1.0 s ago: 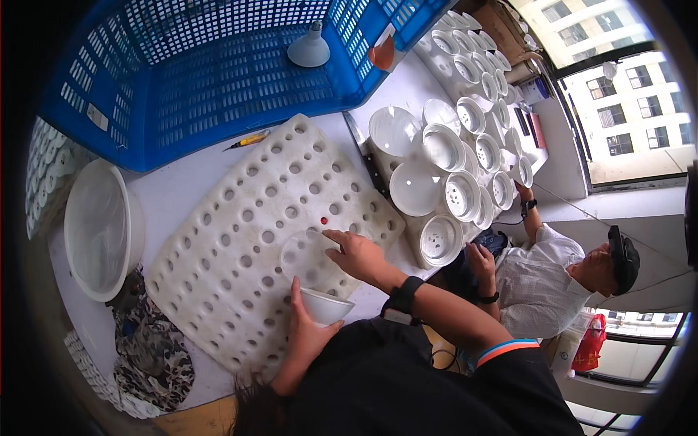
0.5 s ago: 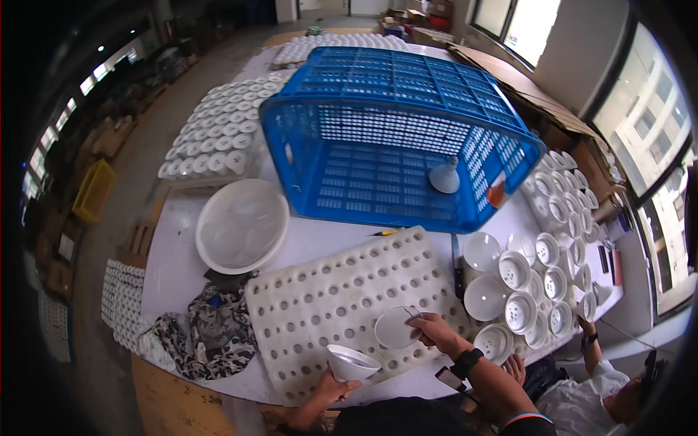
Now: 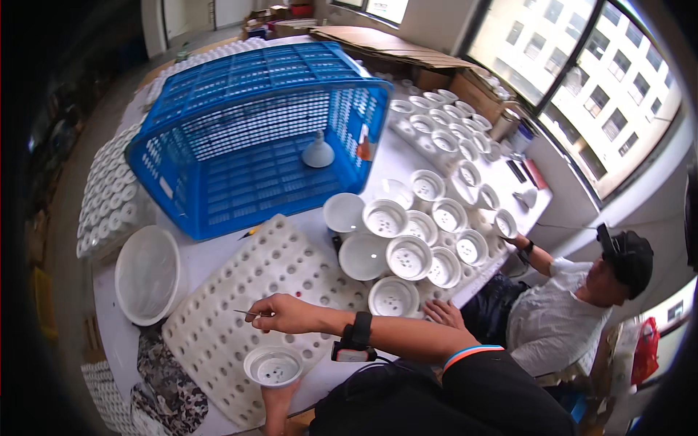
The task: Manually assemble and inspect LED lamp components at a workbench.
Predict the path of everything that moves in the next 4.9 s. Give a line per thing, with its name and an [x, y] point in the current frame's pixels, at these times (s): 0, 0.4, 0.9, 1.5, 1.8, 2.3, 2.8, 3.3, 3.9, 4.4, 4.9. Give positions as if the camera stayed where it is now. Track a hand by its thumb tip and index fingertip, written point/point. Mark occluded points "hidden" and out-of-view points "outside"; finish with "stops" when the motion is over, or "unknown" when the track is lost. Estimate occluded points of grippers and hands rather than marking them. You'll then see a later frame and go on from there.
open white lamp housing: [273, 367] [346, 355] [433, 316] [330, 235] [302, 243] [301, 245] [302, 239] stops
thin metal pry tool: [249, 313] hidden hidden hidden hidden hidden [401, 257] [487, 220] [473, 211] [453, 193] [445, 194]
left hand: [297, 378]/[282, 364] [347, 367]/[335, 339] [305, 368]/[304, 345] [324, 395]/[322, 380] [328, 394]/[328, 381] [320, 383]/[319, 374] [319, 378]/[314, 372] [315, 379]/[305, 370] [320, 364]/[311, 351] [337, 358]/[325, 348] [319, 354]/[310, 344]
right hand: [255, 327]/[253, 323] [354, 344]/[345, 336] [437, 309]/[425, 299] [352, 231]/[342, 215] [320, 245]/[321, 231] [318, 253]/[329, 237] [397, 270]/[386, 267] [473, 229]/[470, 220] [465, 216]/[465, 209] [448, 202]/[452, 192] [441, 201]/[442, 193]

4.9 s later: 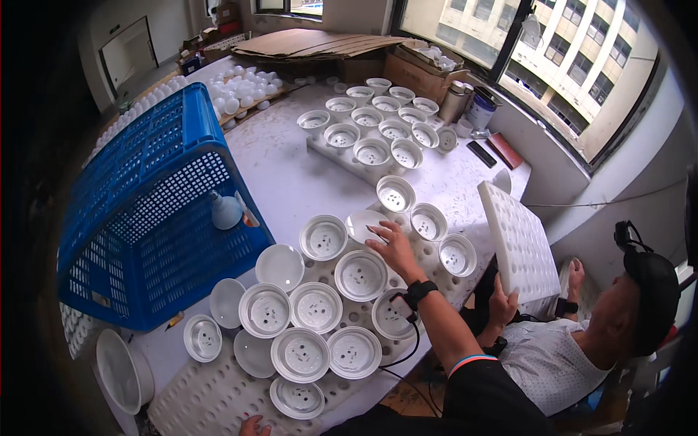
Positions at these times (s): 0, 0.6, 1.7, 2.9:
thin metal pry tool: [374, 230] [392, 230] [216, 210] hidden
white cone lamp with lens: [226, 211] [226, 211] [214, 225] outside
left hand: [269, 427]/[261, 417] [253, 407]/[238, 394] [248, 395]/[225, 383] outside/[220, 429]
right hand: [368, 243]/[371, 228] [392, 236]/[391, 227] [218, 211]/[222, 199] outside

